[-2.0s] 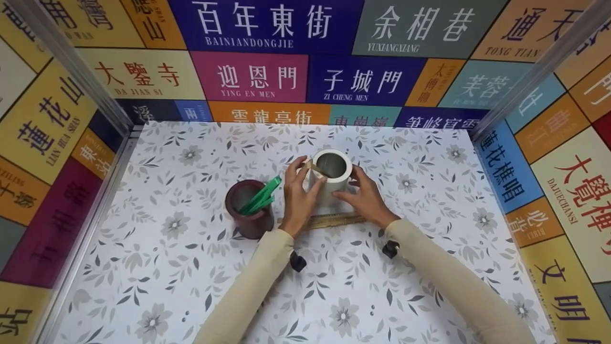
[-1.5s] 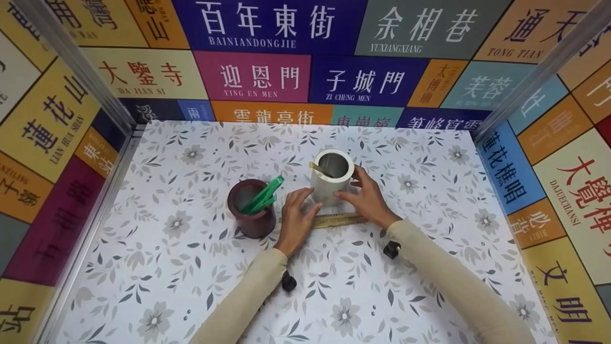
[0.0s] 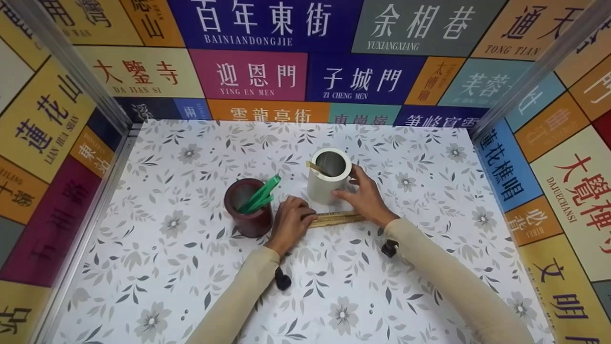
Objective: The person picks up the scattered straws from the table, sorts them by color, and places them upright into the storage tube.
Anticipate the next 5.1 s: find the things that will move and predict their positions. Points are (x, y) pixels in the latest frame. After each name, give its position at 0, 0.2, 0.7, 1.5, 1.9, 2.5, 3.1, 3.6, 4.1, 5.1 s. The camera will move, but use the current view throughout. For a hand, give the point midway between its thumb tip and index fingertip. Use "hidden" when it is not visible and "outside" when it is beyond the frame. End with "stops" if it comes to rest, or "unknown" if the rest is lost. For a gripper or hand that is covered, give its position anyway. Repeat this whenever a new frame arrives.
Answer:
gold wrapped straw: (331, 215) (331, 215) (329, 219) (332, 207) (348, 189) (348, 131) (331, 135) (326, 140) (326, 148) (314, 155)
left hand: (323, 209) (322, 210) (321, 215) (318, 212) (333, 198) (347, 147) (338, 141) (335, 147) (334, 154) (323, 179)

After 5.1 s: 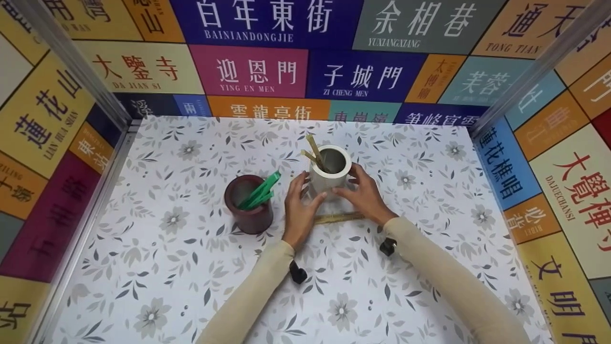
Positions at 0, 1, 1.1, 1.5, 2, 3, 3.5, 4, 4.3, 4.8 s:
gold wrapped straw: (330, 218) (328, 218) (329, 218) (325, 218) (325, 219) (327, 208) (352, 164) (336, 130) (333, 136) (314, 158)
left hand: (323, 176) (337, 216) (337, 217) (334, 218) (319, 221) (315, 218) (341, 186) (344, 148) (342, 151) (329, 151)

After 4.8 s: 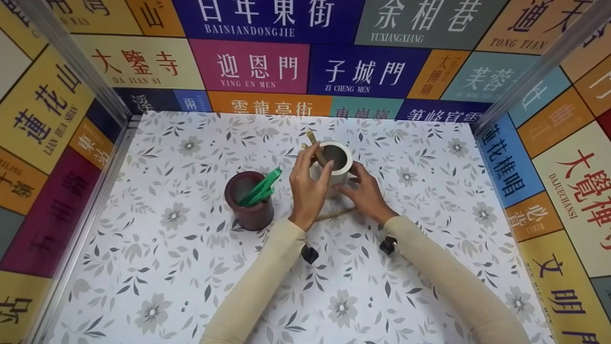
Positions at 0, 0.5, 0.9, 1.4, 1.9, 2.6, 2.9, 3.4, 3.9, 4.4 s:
gold wrapped straw: (331, 215) (331, 215) (331, 215) (327, 216) (327, 216) (325, 223) (328, 219) (362, 192) (359, 161) (340, 140)
left hand: (331, 148) (321, 172) (328, 198) (327, 213) (326, 215) (312, 224) (313, 219) (346, 195) (360, 163) (348, 149)

